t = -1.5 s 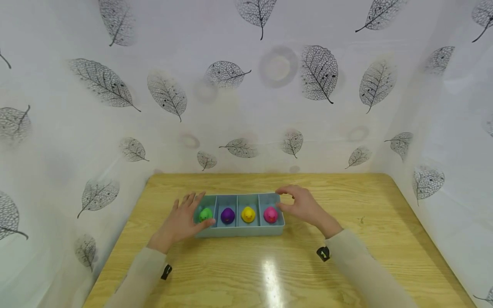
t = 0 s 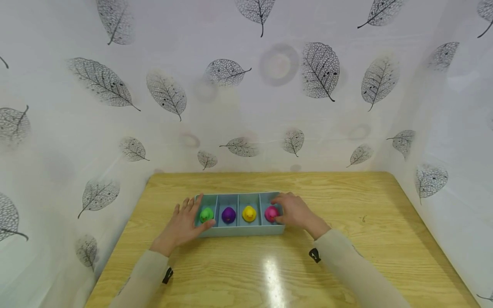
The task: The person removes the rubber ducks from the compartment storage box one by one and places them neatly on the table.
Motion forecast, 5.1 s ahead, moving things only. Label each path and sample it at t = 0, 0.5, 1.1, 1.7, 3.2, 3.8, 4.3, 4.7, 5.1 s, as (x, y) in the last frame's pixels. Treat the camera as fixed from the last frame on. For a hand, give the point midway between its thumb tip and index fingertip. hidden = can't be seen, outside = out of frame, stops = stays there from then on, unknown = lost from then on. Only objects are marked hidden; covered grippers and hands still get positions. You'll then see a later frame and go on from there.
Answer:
pink rubber duck: (271, 214) (271, 213) (271, 213) (271, 212) (278, 199) (292, 199) (307, 202) (313, 204) (314, 209)
right hand: (273, 212) (272, 213) (271, 213) (271, 213) (279, 201) (292, 200) (307, 203) (313, 205) (314, 210)

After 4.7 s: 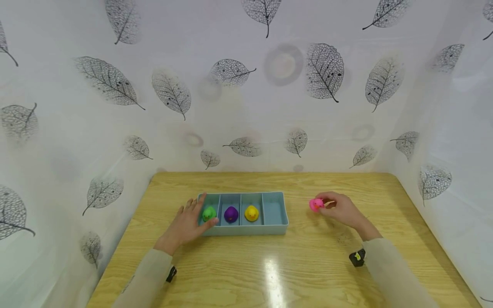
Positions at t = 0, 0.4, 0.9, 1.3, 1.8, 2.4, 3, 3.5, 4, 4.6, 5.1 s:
right hand: (316, 205) (317, 210) (315, 213) (313, 215) (312, 214) (313, 212) (313, 202) (293, 196) (274, 199) (264, 204) (256, 208)

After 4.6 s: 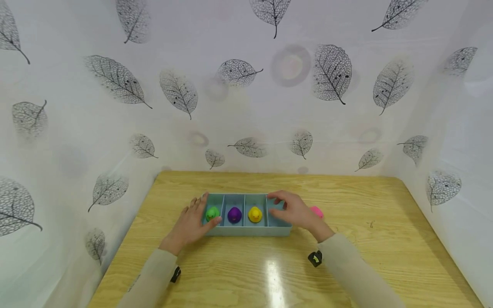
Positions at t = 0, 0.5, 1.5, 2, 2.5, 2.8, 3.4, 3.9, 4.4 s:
yellow rubber duck: (255, 215) (255, 215) (255, 215) (255, 215) (255, 213) (254, 213) (254, 211) (258, 204) (268, 199)
right hand: (268, 205) (260, 209) (257, 213) (256, 214) (254, 214) (252, 215) (252, 212) (256, 205) (265, 201)

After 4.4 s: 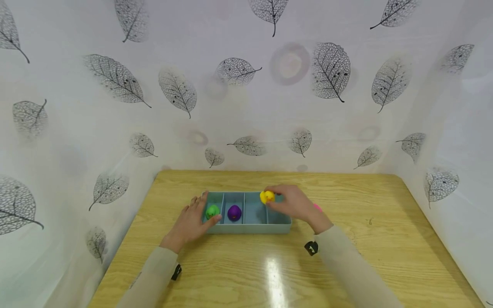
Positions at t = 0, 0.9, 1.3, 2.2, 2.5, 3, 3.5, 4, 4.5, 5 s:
yellow rubber duck: (267, 197) (299, 195) (311, 196) (330, 200) (334, 205) (333, 209) stops
right hand: (265, 199) (297, 195) (310, 197) (330, 201) (334, 205) (335, 211) stops

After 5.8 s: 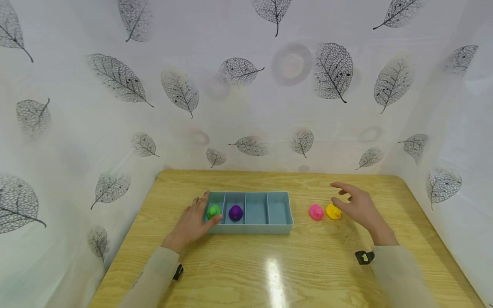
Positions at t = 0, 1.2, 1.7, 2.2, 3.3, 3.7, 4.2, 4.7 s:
right hand: (331, 192) (261, 201) (251, 206) (246, 207) (235, 211) stops

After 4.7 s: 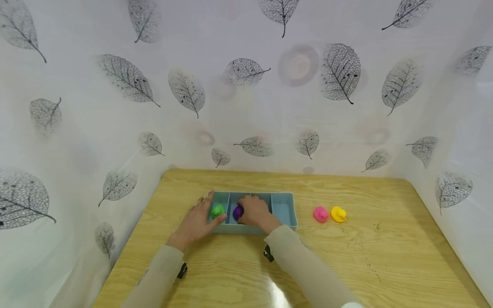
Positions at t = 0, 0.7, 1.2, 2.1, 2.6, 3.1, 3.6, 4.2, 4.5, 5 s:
purple rubber duck: (238, 212) (238, 212) (238, 211) (241, 203) (250, 200) (265, 198) (279, 198) (307, 197) (320, 197) (343, 200)
right hand: (237, 213) (236, 213) (237, 215) (240, 206) (248, 202) (263, 199) (278, 199) (306, 196) (320, 196) (344, 199)

